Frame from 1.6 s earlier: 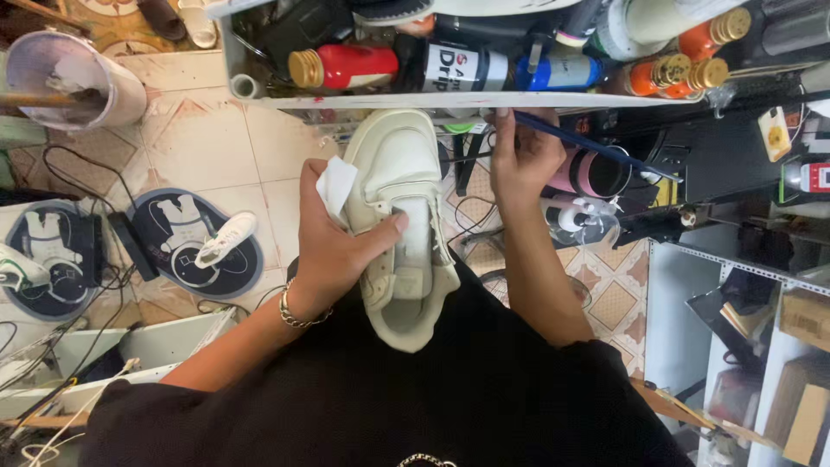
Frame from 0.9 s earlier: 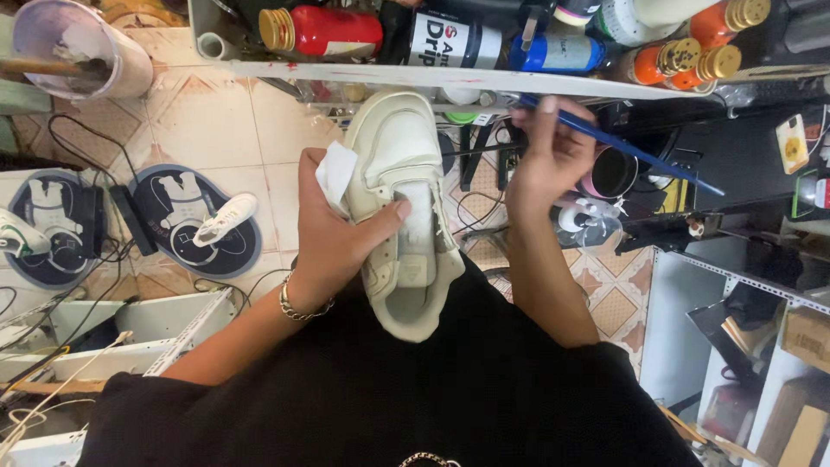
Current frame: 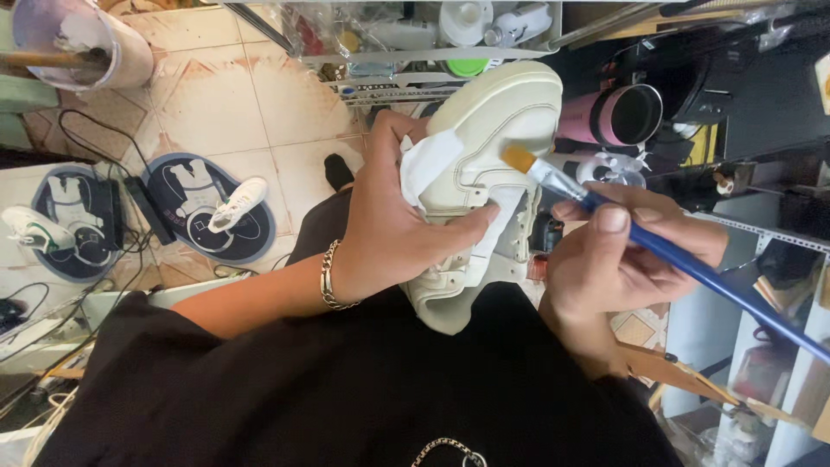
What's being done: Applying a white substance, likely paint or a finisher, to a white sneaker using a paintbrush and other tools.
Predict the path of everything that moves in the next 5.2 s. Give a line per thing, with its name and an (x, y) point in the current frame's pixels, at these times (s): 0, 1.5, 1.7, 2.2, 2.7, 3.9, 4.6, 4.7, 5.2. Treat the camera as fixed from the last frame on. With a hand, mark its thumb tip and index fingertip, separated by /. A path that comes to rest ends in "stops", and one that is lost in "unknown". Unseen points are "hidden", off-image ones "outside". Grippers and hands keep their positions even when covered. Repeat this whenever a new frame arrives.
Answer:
white sneaker: (482, 188) (470, 180) (473, 181) (474, 182) (463, 180) (555, 219) outside (808, 169) (732, 60)
blue paintbrush: (668, 252) (557, 321) (667, 295) (671, 284) (699, 253) (570, 341) (765, 276) (757, 233) hidden
white tissue: (425, 165) (409, 158) (410, 159) (411, 158) (406, 132) (589, 134) (600, 168) (569, 175) (516, 199)
left hand: (488, 211)/(425, 149) (477, 204)/(410, 140) (476, 205)/(409, 139) (475, 206)/(412, 143) (465, 187)/(405, 125) (633, 162)/(588, 128) (614, 142)/(590, 148) (579, 143)/(567, 160) (548, 187)/(503, 223)
right hand: (620, 210)/(655, 220) (513, 248)/(536, 267) (565, 225)/(579, 233) (550, 233)/(585, 245) (607, 192)/(643, 206) (506, 285)/(585, 214) (789, 217)/(758, 201) (772, 187)/(744, 190) (768, 53)/(733, 84)

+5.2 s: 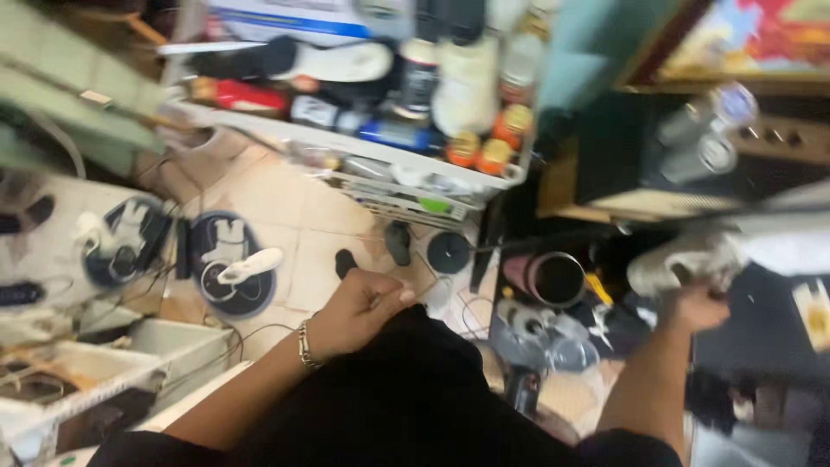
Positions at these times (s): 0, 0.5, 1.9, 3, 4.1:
blue paintbrush: hidden hidden (328, 279) (452, 320) (432, 297)
white tissue: (394, 298) (342, 303) hidden hidden hidden
left hand: (412, 293)/(371, 311) (346, 272)/(349, 301) (227, 175)/(222, 173) (265, 86)/(273, 61) (431, 104)/(403, 62)
right hand: (727, 269)/(703, 289) (752, 310)/(749, 314) (339, 248)/(331, 253) (456, 317)/(454, 320) (432, 291)/(431, 296)

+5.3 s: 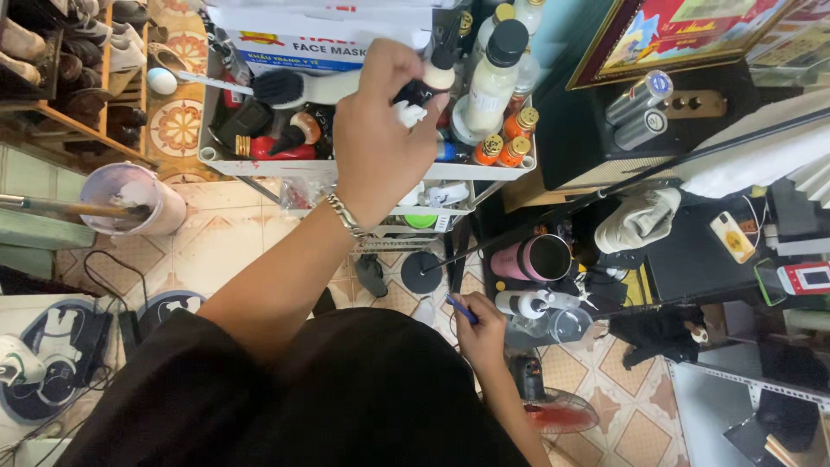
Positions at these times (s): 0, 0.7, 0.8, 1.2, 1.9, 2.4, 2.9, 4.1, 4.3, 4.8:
blue paintbrush: (463, 310) (451, 319) (468, 324) (534, 342) (650, 375) (618, 363) (590, 353) (494, 354) (503, 350) (498, 359)
white tissue: (410, 114) (391, 277) (374, 279) (363, 294) (407, 305) (415, 313) (426, 306) (438, 293) (444, 276) (433, 248)
cream paint bottle with black label and nozzle: (431, 83) (442, 281) (471, 284) (514, 292) (609, 333) (567, 336) (566, 325) (481, 320) (480, 314) (489, 318)
left hand: (440, 104)/(415, 76) (430, 288)/(423, 262) (417, 297)/(421, 255) (403, 296)/(409, 290) (443, 313)/(447, 311) (452, 315)/(457, 311) (464, 306)/(472, 304) (479, 293)/(493, 271) (485, 284)/(502, 271) (485, 273)/(480, 256)
right hand: (453, 298)/(454, 311) (428, 296)/(464, 250) (444, 294)/(468, 254) (501, 290)/(510, 277) (596, 330)/(609, 312) (515, 351)/(522, 333) (523, 326)/(537, 321) (467, 333)/(476, 307) (474, 335)/(464, 309) (470, 330)/(488, 298)

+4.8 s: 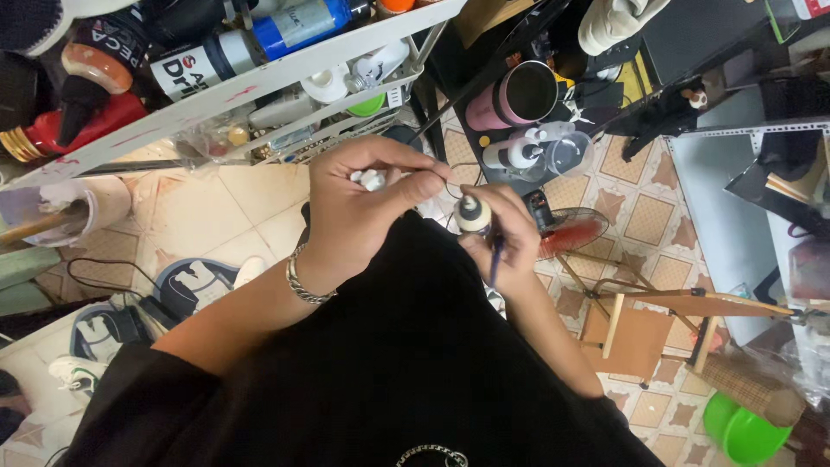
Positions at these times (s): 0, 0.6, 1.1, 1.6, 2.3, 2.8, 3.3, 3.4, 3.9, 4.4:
blue paintbrush: (495, 257) (467, 146) (388, 102) (378, 100) (377, 100) (374, 100) (384, 99) (396, 95) (466, 148) (491, 187)
white tissue: (370, 179) (276, 208) (239, 242) (243, 243) (239, 244) (246, 242) (252, 234) (250, 230) (265, 163) (310, 169)
cream paint bottle with black label and nozzle: (473, 215) (431, 136) (367, 97) (358, 94) (358, 94) (357, 94) (369, 92) (378, 91) (409, 138) (435, 158)
left hand: (447, 185)/(434, 164) (304, 181)/(308, 184) (263, 213)/(266, 216) (266, 214)/(266, 214) (262, 215)/(266, 216) (269, 215)/(271, 215) (278, 206)/(279, 201) (285, 201)/(279, 193) (297, 123)/(283, 112) (365, 138)/(348, 119)
right hand: (456, 238)/(466, 192) (416, 146)/(436, 115) (358, 105)/(375, 77) (353, 104)/(365, 78) (352, 103)/(364, 76) (350, 102)/(363, 77) (360, 103)/(374, 78) (367, 105)/(380, 82) (400, 144)/(419, 110) (426, 173)/(451, 130)

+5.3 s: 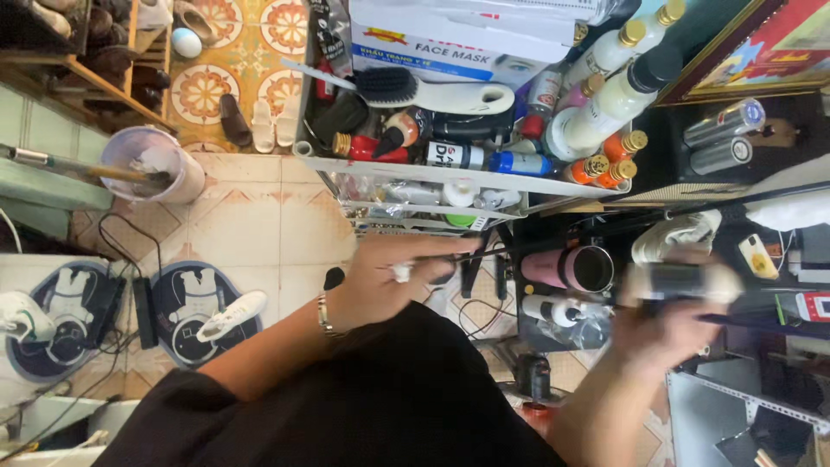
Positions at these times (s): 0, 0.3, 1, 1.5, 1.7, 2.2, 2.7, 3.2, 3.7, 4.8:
blue paintbrush: (713, 318) (618, 311) (603, 296) (687, 305) (665, 299) (532, 147) (655, 229) (785, 406) (691, 369) (669, 380)
white tissue: (402, 271) (363, 280) (429, 241) (451, 206) (448, 206) (414, 252) (414, 261) (469, 284) (487, 298) (483, 298)
cream paint bottle with black label and nozzle: (681, 283) (588, 282) (561, 261) (620, 268) (584, 264) (545, 136) (538, 121) hidden hidden hidden
small paint cup: hidden hidden hidden hidden hidden (446, 245) (448, 249) (504, 282) (519, 297) (514, 296)
left hand: (453, 273)/(467, 246) (411, 280)/(416, 271) (451, 234)/(458, 217) (462, 210)/(459, 203) (463, 207)/(459, 198) (450, 255)/(450, 222) (452, 262)/(447, 238) (504, 291)/(506, 269) (517, 307)/(522, 285) (513, 302)/(520, 282)
right hand: (637, 258)/(618, 250) (618, 282)/(597, 259) (526, 269)/(545, 246) (623, 273)/(619, 257) (581, 257)/(597, 238) (522, 149)/(564, 119) (662, 258)/(684, 245) (720, 356)/(772, 363) (647, 350)/(639, 345) (575, 322)/(568, 322)

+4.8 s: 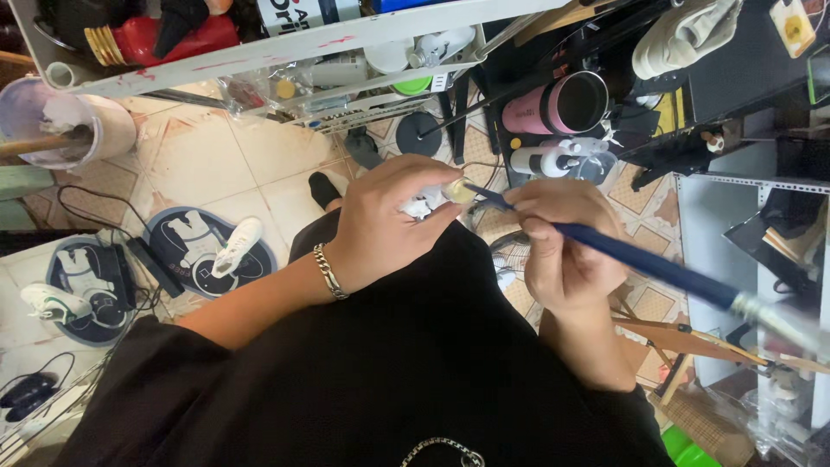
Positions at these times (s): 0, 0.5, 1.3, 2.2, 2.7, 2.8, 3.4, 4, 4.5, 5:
blue paintbrush: (655, 267) (654, 269) (638, 281) (642, 266) (635, 278) (639, 267) (631, 255) (630, 245) (621, 241) (606, 230)
white tissue: (419, 205) (416, 207) (411, 208) (407, 206) (407, 207) (403, 207) (405, 206) (398, 205) (399, 209) (383, 205)
small paint cup: (458, 191) (458, 192) (452, 193) (451, 192) (450, 191) (450, 192) (446, 191) (440, 189) (435, 194) (419, 189)
left hand: (459, 197)/(459, 172) (455, 197)/(458, 176) (450, 196)/(450, 178) (449, 197)/(449, 175) (448, 200)/(451, 175) (446, 197)/(452, 173) (448, 199)/(450, 174) (438, 196)/(438, 174) (434, 199)/(434, 176) (418, 196)/(418, 170)
right hand: (528, 217)/(523, 214) (525, 224)/(517, 221) (519, 229)/(515, 222) (525, 235)/(518, 222) (522, 228)/(520, 220) (522, 231)/(509, 219) (529, 217)/(513, 212) (513, 222)/(502, 216) (509, 215)/(500, 206) (503, 197)/(485, 193)

